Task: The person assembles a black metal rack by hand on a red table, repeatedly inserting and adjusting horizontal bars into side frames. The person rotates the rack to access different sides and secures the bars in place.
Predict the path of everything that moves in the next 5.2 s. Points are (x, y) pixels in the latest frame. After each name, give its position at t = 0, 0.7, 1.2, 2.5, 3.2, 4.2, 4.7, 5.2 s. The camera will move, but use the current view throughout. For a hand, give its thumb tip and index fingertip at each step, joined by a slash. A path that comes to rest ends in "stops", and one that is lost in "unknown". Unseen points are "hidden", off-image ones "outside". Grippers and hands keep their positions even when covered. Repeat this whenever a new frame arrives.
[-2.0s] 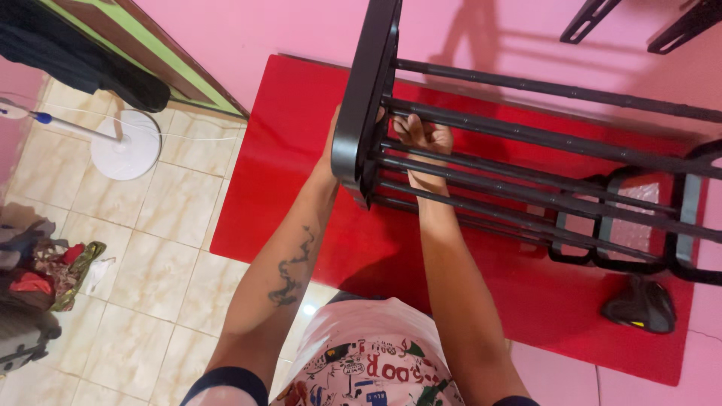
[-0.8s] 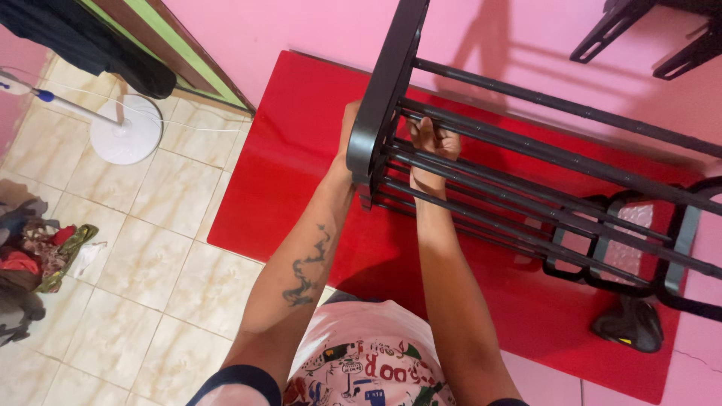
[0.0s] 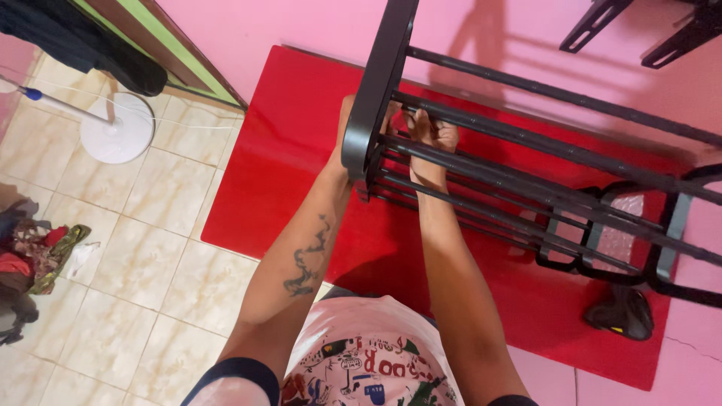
left hand: (396, 100)/(393, 116) (397, 125)/(386, 119) (385, 103)/(389, 116) (346, 135)/(372, 137) (335, 180)/(358, 140) (315, 142)/(353, 126) (349, 113)/(370, 139) (342, 232)/(339, 231)
right hand: (420, 112)/(418, 109) (423, 113)/(423, 110) (423, 114)/(426, 105) (397, 229)/(399, 221) (391, 189)/(390, 176) (406, 166)/(407, 163) (404, 110)/(408, 110) (508, 270)/(510, 269)

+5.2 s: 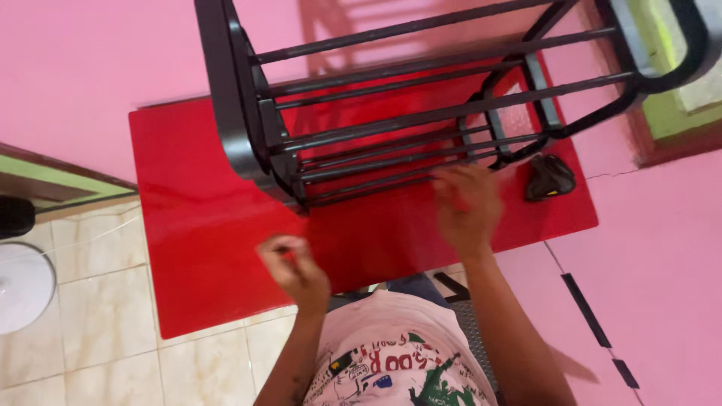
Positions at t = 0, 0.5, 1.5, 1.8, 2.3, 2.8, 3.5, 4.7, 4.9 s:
black metal shoe rack: (417, 96) (400, 95) (393, 100) (398, 102) (401, 109) (399, 103) (416, 120) (412, 96) (410, 89)
left hand: (295, 234)/(292, 236) (539, 155)/(541, 132) (535, 135)/(541, 119) (539, 138)/(541, 125) (536, 140)/(540, 130) (535, 137)/(534, 129) (300, 209)/(240, 217) (281, 168)/(277, 159) (279, 169)/(277, 162)
right hand: (442, 182)/(443, 180) (563, 143)/(571, 118) (533, 136)/(529, 128) (543, 141)/(544, 118) (549, 142)/(548, 118) (545, 145)/(547, 122) (547, 148)/(551, 126) (537, 125)/(548, 110) (540, 122)/(546, 111)

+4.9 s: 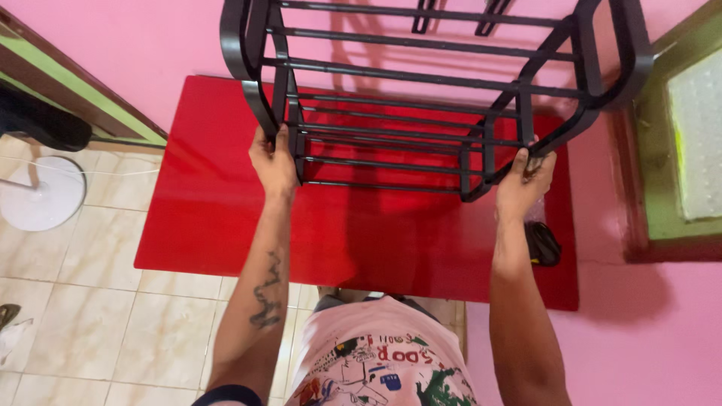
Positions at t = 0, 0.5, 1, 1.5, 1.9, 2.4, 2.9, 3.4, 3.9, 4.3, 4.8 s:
left hand: (283, 128)/(283, 122) (245, 82)/(271, 80) (264, 63)/(280, 76) (262, 55)/(280, 49) (270, 68)/(282, 55) (214, 101)/(217, 89) (350, 282)/(364, 255) (363, 254)/(349, 213) (297, 145)/(274, 106) (294, 140)/(279, 109) (314, 143)/(274, 132)
right hand: (522, 153)/(530, 145) (571, 121)/(553, 104) (558, 96)/(511, 88) (578, 96)/(544, 80) (569, 89)/(524, 80) (603, 143)/(592, 142) (445, 179)/(428, 179) (373, 165)/(379, 158) (309, 130)/(307, 117) (308, 128)/(310, 128) (364, 140)/(368, 129)

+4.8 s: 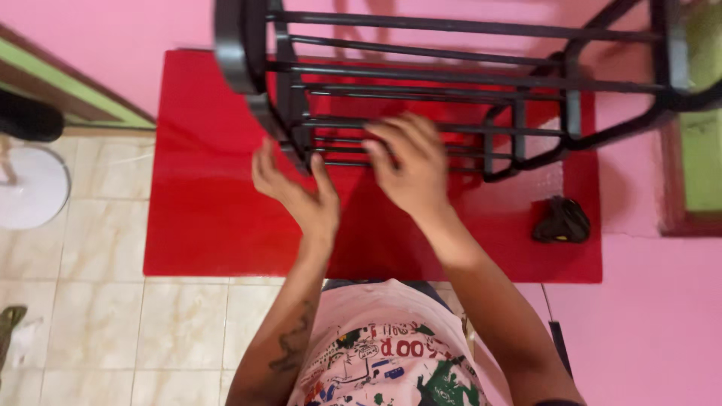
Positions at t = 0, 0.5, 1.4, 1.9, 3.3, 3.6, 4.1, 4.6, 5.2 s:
black metal shoe rack: (440, 79) (420, 81) (409, 85) (430, 88) (421, 72) (410, 65) stops
left hand: (315, 155)/(267, 145) (528, 143)/(538, 126) (512, 158)/(525, 121) (306, 141)/(257, 126) (279, 133)/(218, 89) (263, 101)/(226, 66) (257, 76)/(234, 52) (257, 75)/(242, 53) (259, 67)/(247, 48)
right hand: (373, 148)/(377, 134) (604, 167)/(596, 132) (549, 156)/(558, 139) (548, 151)/(565, 135) (562, 153)/(578, 171) (388, 139)/(392, 116) (301, 80)/(301, 69) (308, 83)/(316, 62) (310, 85)/(309, 68)

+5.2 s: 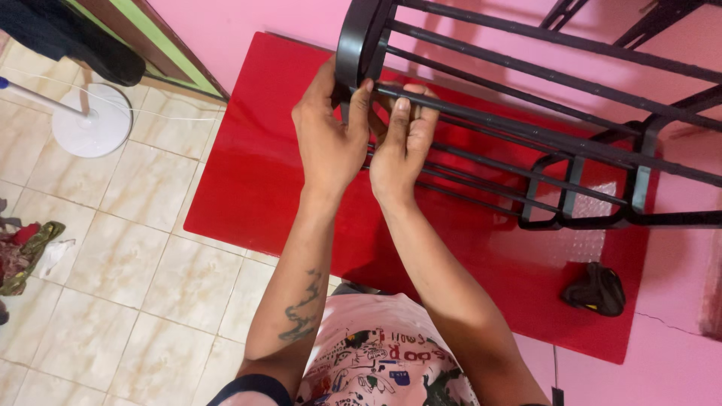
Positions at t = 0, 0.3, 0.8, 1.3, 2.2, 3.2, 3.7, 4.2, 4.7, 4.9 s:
black metal shoe rack: (510, 109) (512, 109) (511, 108) (505, 106) (514, 116) (522, 122) (522, 108) (514, 125) (500, 112) (498, 104)
left hand: (367, 80)/(361, 60) (369, 79)/(359, 53) (361, 85)/(354, 82) (357, 89)/(352, 80) (367, 108)/(356, 74) (628, 202)/(675, 160) (653, 180)/(685, 156) (321, 118)/(283, 124) (261, 18)/(343, 24) (268, 4)/(340, 17)
right hand: (402, 104)/(406, 87) (405, 104)/(406, 89) (405, 101)/(412, 87) (408, 99)/(414, 84) (394, 93)/(394, 84) outside outside (485, 142)/(495, 131) (410, 37)/(412, 15) (409, 35)/(410, 22)

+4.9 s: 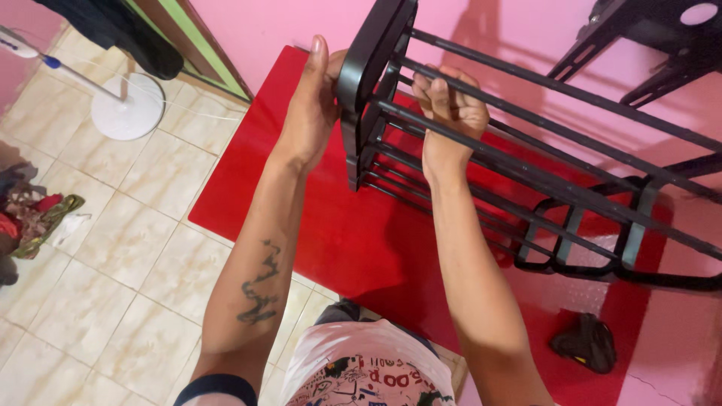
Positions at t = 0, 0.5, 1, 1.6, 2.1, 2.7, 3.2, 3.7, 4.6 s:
black metal shoe rack: (513, 158) (515, 150) (522, 151) (525, 153) (532, 153) (537, 164) (537, 164) (545, 184) (538, 191)
left hand: (313, 40)/(376, 57) (393, 27)/(388, 36) (397, 39)/(393, 41) (409, 43)/(411, 22) (414, 25)/(409, 52) (282, 25)/outside (570, 290)/(612, 304) outside (504, 280)/(512, 270)
right hand: (438, 82)/(441, 71) (431, 78)/(448, 52) (454, 54)/(459, 47) (458, 49)/(467, 44) (452, 47)/(454, 44) (479, 176)/(484, 155) outside outside (662, 338)/(641, 333)

